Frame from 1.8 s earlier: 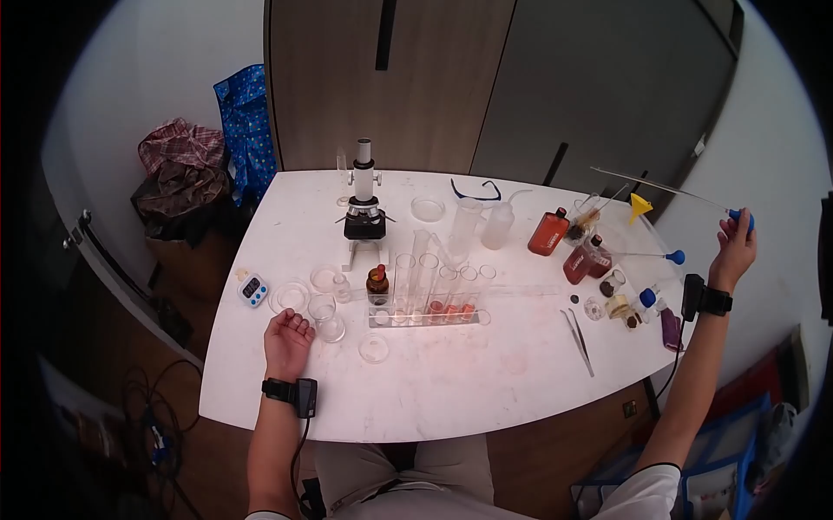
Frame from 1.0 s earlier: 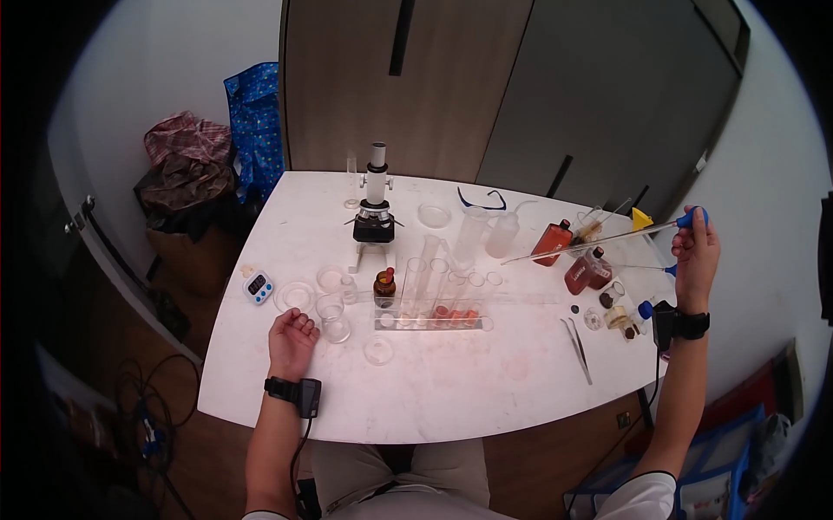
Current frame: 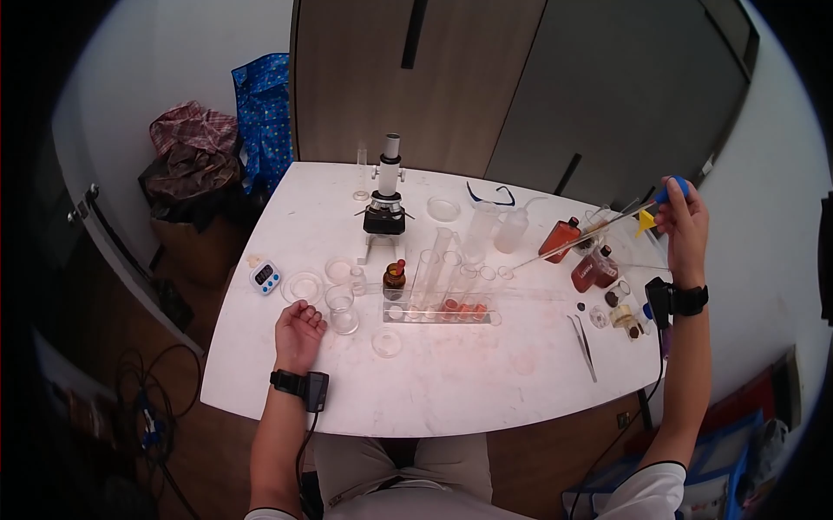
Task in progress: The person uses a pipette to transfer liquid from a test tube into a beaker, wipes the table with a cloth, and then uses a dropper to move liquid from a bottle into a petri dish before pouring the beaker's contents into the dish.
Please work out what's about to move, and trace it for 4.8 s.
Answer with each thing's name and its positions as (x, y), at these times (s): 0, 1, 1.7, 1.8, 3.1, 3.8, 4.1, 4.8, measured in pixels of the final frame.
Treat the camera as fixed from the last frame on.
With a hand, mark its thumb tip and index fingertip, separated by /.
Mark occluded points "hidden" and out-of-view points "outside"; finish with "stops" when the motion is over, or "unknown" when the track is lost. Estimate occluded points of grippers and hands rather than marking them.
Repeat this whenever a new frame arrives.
long glass pipette with blue bulb: (604, 227) (544, 235) (529, 248) (528, 248) (541, 232) (539, 229) (532, 238) (527, 243)
right hand: (674, 180)/(664, 183) (577, 181)/(578, 184) (570, 192)/(567, 197) (570, 191)/(566, 197) (571, 198)/(578, 190) (556, 205)/(569, 197) (550, 202)/(562, 196) (547, 198)/(559, 195)

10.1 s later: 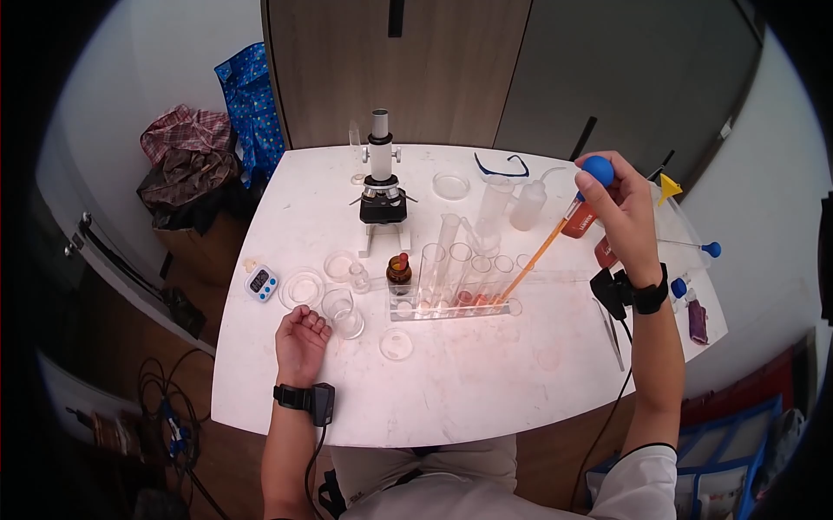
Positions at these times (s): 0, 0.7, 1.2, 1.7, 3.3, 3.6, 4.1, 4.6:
long glass pipette with blue bulb: (556, 231) (574, 208) (593, 192) (613, 186) (609, 159) (600, 165) (593, 170) (590, 171)
right hand: (579, 176)/(583, 170) (602, 145)/(606, 143) (634, 124)/(631, 121) (671, 109)/(662, 107) (676, 70)/(658, 61) (659, 75)/(645, 71) (647, 83)/(635, 81) (643, 84)/(631, 84)

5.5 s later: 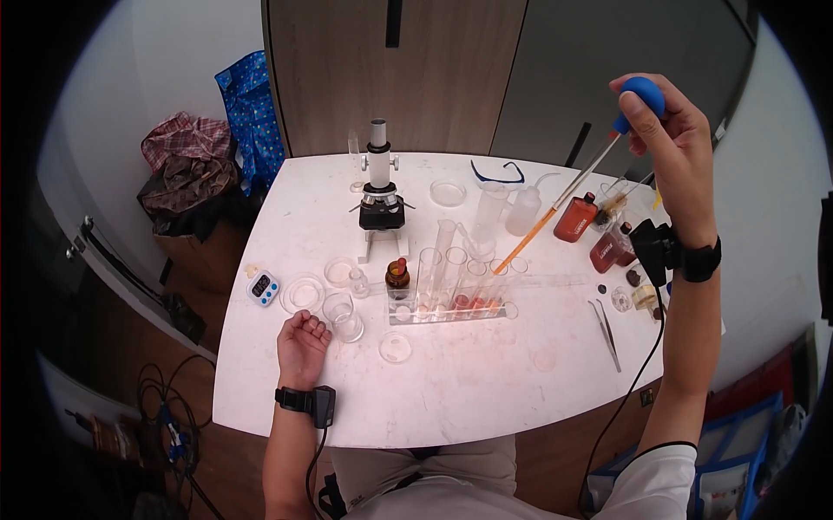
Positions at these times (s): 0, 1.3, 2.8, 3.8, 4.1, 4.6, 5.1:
right hand: (625, 101)/(615, 96) (619, 102)/(612, 93) (622, 98)/(617, 87) (618, 106)/(615, 92) (618, 109)/(614, 95) (613, 117)/(609, 101) (619, 116)/(621, 99)

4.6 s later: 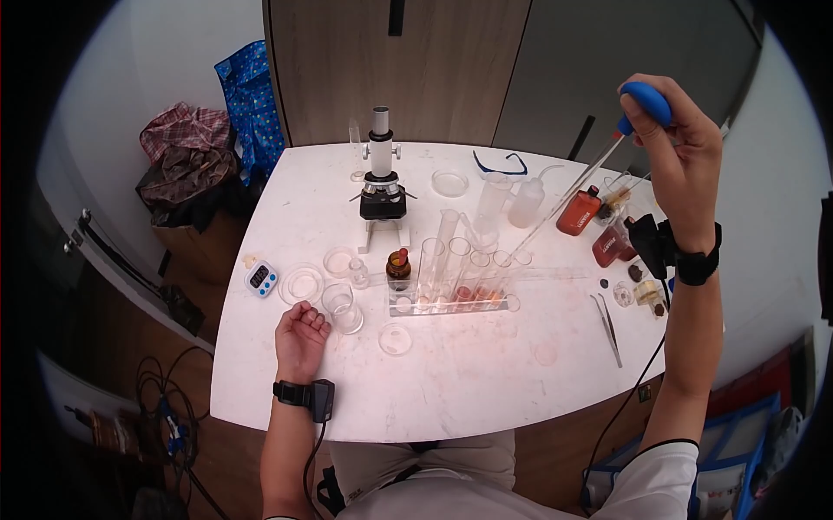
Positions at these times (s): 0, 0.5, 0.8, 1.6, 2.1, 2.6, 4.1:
long glass pipette with blue bulb: (577, 186) (583, 179) (604, 173) (634, 181) (637, 184) (609, 185) (553, 224)
left hand: (297, 305)/(305, 308) (297, 305)/(304, 307) (297, 306)/(304, 308) (297, 307)/(304, 308) (307, 308)/(309, 306) (311, 327)/(306, 311) (306, 310)/(308, 307)
right hand: (626, 108)/(622, 93) (633, 108)/(634, 91) (671, 102)/(663, 85) (718, 117)/(704, 101) (724, 123)/(709, 105) (670, 119)/(663, 109) (563, 165)/(589, 184)

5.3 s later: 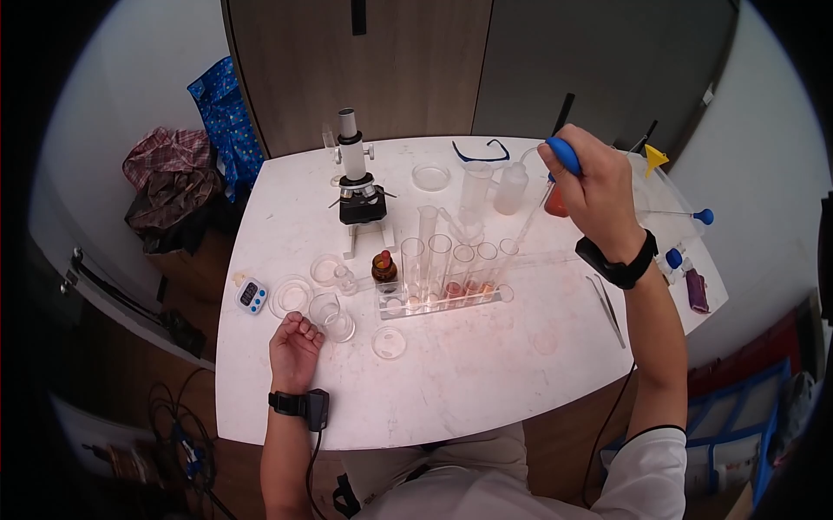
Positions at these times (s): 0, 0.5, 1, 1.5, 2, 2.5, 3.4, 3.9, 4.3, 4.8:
long glass pipette with blue bulb: (532, 216) (533, 218) (532, 220) (533, 219) (531, 217) (529, 218) (531, 210) (573, 192) (600, 184) (633, 179)
right hand: (541, 150)/(564, 160) (549, 151)/(545, 161) (548, 152)/(548, 165) (545, 154)/(547, 165) (538, 155)/(543, 161) (558, 136)/(537, 152) (596, 102)/(556, 126) (675, 82)/(626, 94) (713, 89)/(670, 96) (759, 114)/(725, 110)

